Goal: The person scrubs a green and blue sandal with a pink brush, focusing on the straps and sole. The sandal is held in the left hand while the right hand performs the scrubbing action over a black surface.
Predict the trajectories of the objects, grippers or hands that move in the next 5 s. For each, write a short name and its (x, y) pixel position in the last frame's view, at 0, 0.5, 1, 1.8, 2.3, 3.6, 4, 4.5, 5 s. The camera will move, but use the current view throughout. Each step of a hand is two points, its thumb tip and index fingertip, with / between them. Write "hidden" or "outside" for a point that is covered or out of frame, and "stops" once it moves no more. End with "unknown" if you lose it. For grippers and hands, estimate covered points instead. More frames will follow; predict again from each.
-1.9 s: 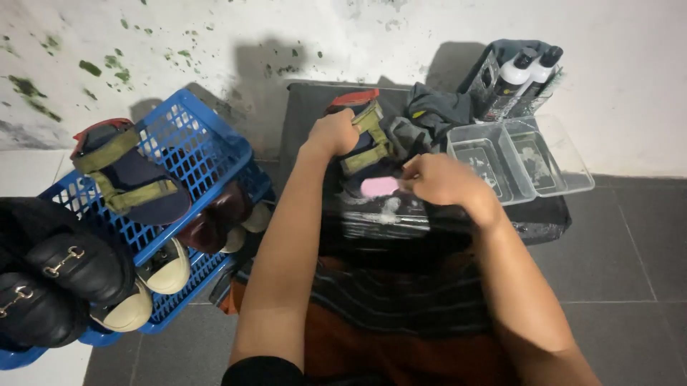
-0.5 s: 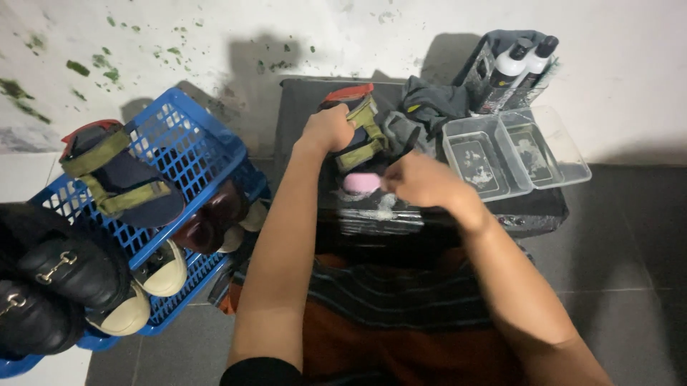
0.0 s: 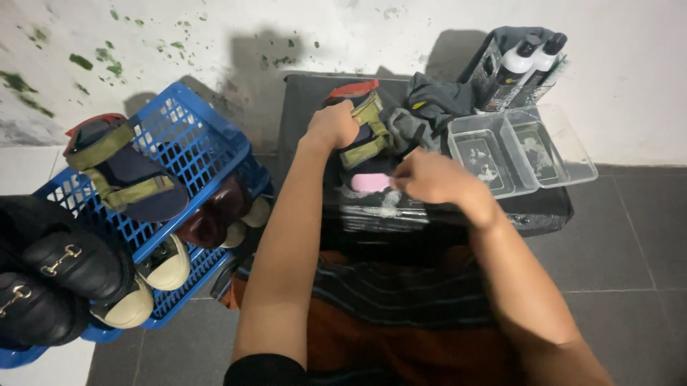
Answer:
pink scrubbing brush: (376, 182) (388, 170) (376, 176) (371, 184) (381, 179) (387, 170) (384, 169) (373, 187) (388, 165)
right hand: (394, 186)/(396, 184) (411, 173)/(411, 169) (395, 181)/(396, 184) (388, 188)/(390, 185) (402, 182)/(404, 179) (412, 170)/(411, 169) (408, 174)/(406, 173) (392, 188)/(394, 174) (408, 168)/(410, 165)

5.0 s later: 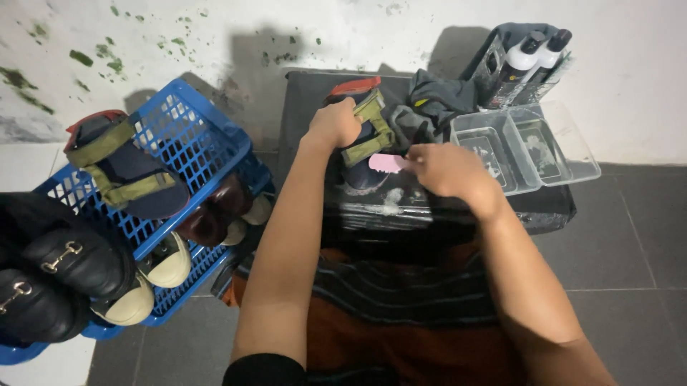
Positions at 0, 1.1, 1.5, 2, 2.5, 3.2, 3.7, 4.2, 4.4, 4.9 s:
pink scrubbing brush: (391, 163) (389, 144) (374, 151) (400, 105) (387, 88) (378, 82) (376, 84) (399, 111) (396, 143) (400, 151)
left hand: (359, 118)/(351, 108) (360, 115)/(352, 109) (360, 110)/(353, 110) (354, 93)/(353, 107) (349, 109)/(354, 115) (353, 132)/(349, 126) (352, 136)/(346, 118) (359, 123)/(353, 114) (357, 126)/(351, 118) (343, 143)/(355, 114)
right hand: (410, 166)/(413, 163) (407, 152)/(410, 154) (393, 155)/(395, 155) (413, 117)/(418, 112) (407, 101)/(407, 101) (399, 90)/(398, 88) (393, 91)/(392, 88) (418, 118)/(423, 116) (419, 151)/(418, 147) (419, 162)/(420, 159)

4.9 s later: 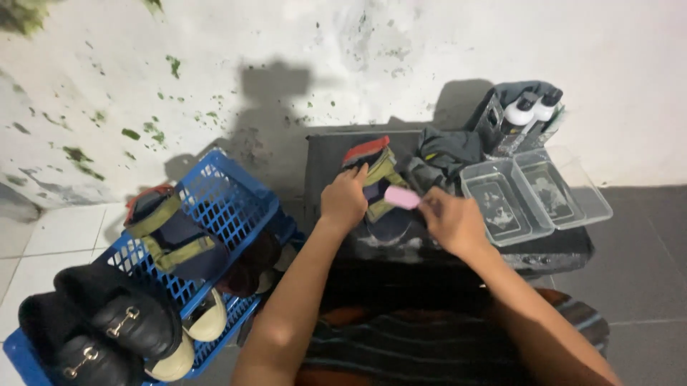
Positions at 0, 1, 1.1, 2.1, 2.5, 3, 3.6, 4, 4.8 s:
pink scrubbing brush: (407, 198) (411, 208) (407, 213) (405, 221) (404, 219) (409, 213) (410, 209) (404, 216) (400, 225)
right hand: (425, 208)/(427, 205) (425, 212)/(431, 213) (419, 215)/(422, 218) (427, 229)/(427, 228) (420, 223)/(420, 216) (424, 223)/(426, 217) (422, 220)/(422, 220) (420, 224)/(424, 226) (427, 231)/(420, 230)

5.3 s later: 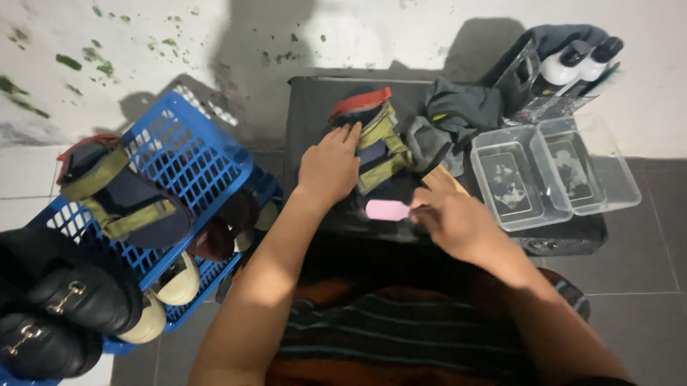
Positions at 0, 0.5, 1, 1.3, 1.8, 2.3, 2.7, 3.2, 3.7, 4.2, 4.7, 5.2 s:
pink scrubbing brush: (392, 210) (403, 206) (413, 200) (382, 209) (405, 197) (411, 187) (393, 196) (408, 183) (393, 189) (386, 196) (406, 185) (400, 192)
right hand: (419, 218)/(410, 215) (437, 212)/(426, 208) (450, 205)/(440, 202) (409, 217)/(402, 214) (434, 200)/(430, 205) (433, 197)/(435, 198) (409, 215)/(414, 209) (421, 192)/(425, 192) (410, 192)/(412, 191) (405, 221)/(407, 212) (421, 201)/(429, 196) (413, 211)/(415, 187)

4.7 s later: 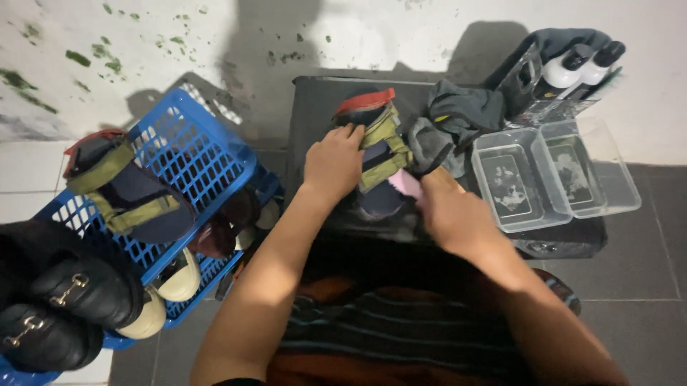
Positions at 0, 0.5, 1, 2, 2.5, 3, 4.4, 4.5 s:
pink scrubbing brush: (407, 184) (402, 190) (393, 204) (387, 210) (373, 203) (395, 199) (405, 204) (413, 194)
right hand: (422, 200)/(429, 195) (413, 209)/(416, 186) (414, 221)/(417, 213) (420, 209)/(414, 205) (404, 209)/(399, 205) (421, 201)/(421, 196) (437, 207)/(433, 201) (445, 201)/(438, 195)

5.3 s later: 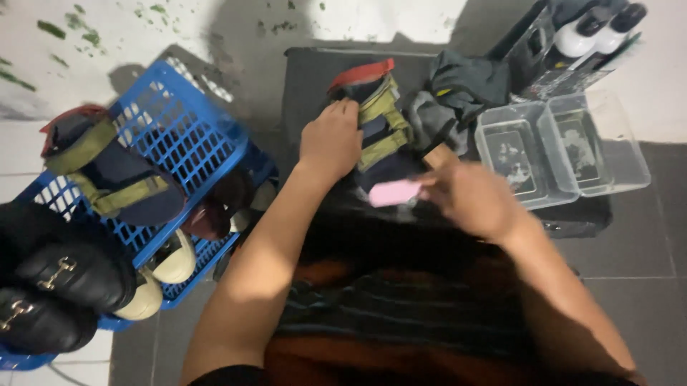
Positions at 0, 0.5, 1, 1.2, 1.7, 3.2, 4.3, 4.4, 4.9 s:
pink scrubbing brush: (398, 192) (412, 167) (427, 162) (408, 184) (410, 171) (398, 161) (412, 170) (424, 160) (407, 183)
right hand: (427, 193)/(420, 186) (442, 176)/(437, 172) (456, 174)/(452, 168) (439, 195)/(436, 193) (443, 183)/(443, 190) (414, 177)/(402, 155) (447, 194)/(419, 157) (441, 176)/(447, 179) (445, 204)/(442, 210)

